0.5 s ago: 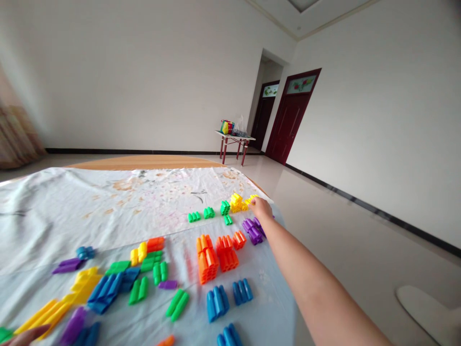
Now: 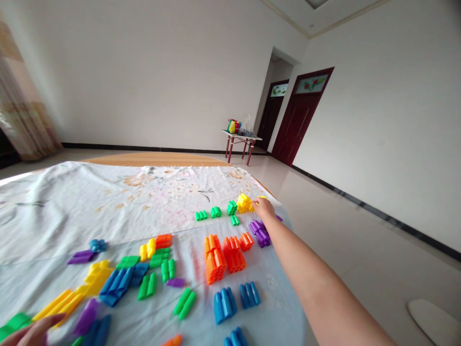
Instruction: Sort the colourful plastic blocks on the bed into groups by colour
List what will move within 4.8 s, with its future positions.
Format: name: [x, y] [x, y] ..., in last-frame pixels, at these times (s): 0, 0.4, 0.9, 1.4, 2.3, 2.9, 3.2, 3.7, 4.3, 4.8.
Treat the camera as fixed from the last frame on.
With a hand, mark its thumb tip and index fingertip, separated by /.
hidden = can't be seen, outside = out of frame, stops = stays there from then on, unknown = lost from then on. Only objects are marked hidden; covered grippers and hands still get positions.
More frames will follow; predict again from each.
purple two-tube block: [81, 257] [81, 257] [81, 257] [81, 257] [79, 260] [83, 292] [86, 320] stops
short blue block: [99, 245] [99, 245] [99, 245] [99, 245] [94, 249] [100, 276] [120, 291] stops
long yellow block: [59, 307] [59, 307] [59, 307] [59, 307] [71, 311] [70, 322] [73, 345] stops
short orange block: [164, 240] [164, 240] [164, 240] [152, 257] hidden hidden hidden [172, 275] stops
right hand: [254, 204]/[253, 203] [238, 215]/[234, 212] [144, 277]/[140, 265] [136, 275]/[146, 255] [117, 328]/[125, 292] [119, 328]/[122, 297] [123, 331]/[125, 299] outside [127, 342]/[105, 345] outside

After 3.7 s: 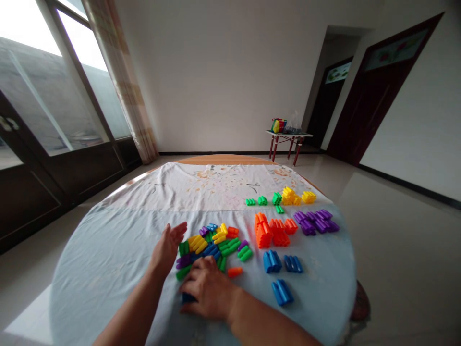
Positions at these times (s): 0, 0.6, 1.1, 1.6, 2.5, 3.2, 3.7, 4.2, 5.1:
blue three-tube block: [188, 297] [204, 270] [199, 272] [199, 276] [274, 251] [272, 255] stops
blue three-tube block: [282, 292] [282, 292] [282, 292] [282, 292] [282, 292] [282, 292] [282, 289] [276, 283] [278, 282]
left hand: [170, 224]/[187, 225] [157, 234]/[172, 236] [156, 234]/[168, 238] [158, 234]/[170, 238] stops
right hand: [177, 313]/[180, 293] [216, 251]/[207, 248] [197, 285]/[193, 272] [195, 286]/[196, 269] [280, 258]/[270, 244] [280, 261]/[279, 254] [290, 298]/[293, 289] [284, 297]/[285, 291] [230, 254]/[221, 240]

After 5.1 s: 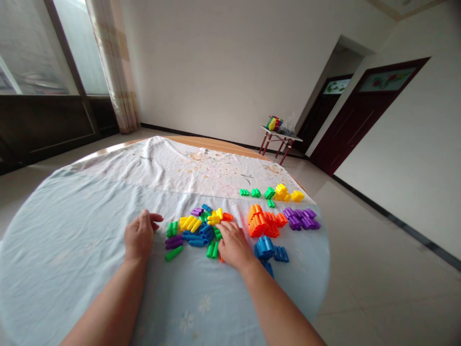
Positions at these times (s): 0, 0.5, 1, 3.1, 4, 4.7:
right hand: [223, 240]/[215, 226] [221, 243]/[211, 234] [214, 249]/[203, 237] [291, 259]/[284, 241] [280, 276]/[276, 261] [273, 285]/[265, 269]

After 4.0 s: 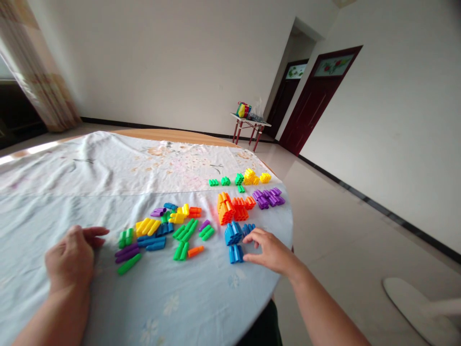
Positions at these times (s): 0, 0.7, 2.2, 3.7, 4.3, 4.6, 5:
blue three-tube block: [236, 254] [234, 258] [234, 226] stops
green three-tube block: [185, 231] [185, 231] [185, 231] [163, 256] [163, 251] [173, 235] [253, 215]
right hand: [247, 258]/[244, 244] [241, 267]/[233, 255] [173, 264]/[184, 229] [162, 267]/[156, 251] [165, 262]/[156, 239] [173, 250]/[177, 219] [255, 224]/[250, 208]

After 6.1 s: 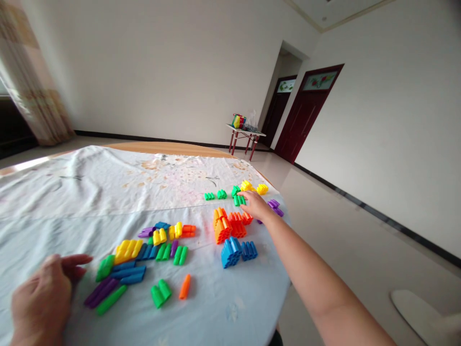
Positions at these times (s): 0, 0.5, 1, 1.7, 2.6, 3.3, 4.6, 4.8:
green three-tube block: [240, 200] [211, 192] stops
short blue three-tube block: [148, 252] [148, 252] [148, 252] [148, 252] [148, 252] [148, 252] [154, 272] [156, 277]
green two-tube block: [160, 293] [160, 293] [160, 293] [160, 293] [147, 292] [145, 319] stops
right hand: [243, 205]/[237, 195] [215, 196]/[211, 190] [212, 192]/[208, 183] [162, 266]/[156, 255] [154, 306]/[158, 274] [168, 279]/[163, 271] [155, 283]/[150, 271] [157, 286]/[151, 276]

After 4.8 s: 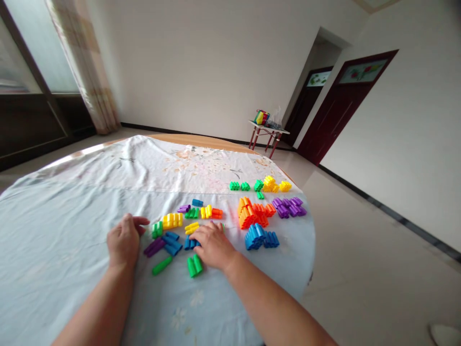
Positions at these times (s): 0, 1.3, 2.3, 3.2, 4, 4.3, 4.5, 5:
short blue three-tube block: [192, 243] [276, 232] [271, 235] stops
blue two-tube block: [172, 247] [172, 247] [172, 247] [185, 241] [186, 244] [186, 247] [185, 251] [183, 257]
right hand: [193, 250]/[188, 241] [282, 239]/[271, 223] [215, 248]/[206, 240] [186, 251]/[179, 241] [185, 252]/[186, 240] [184, 257]/[184, 242] [183, 263]/[184, 247] [185, 266]/[178, 253]

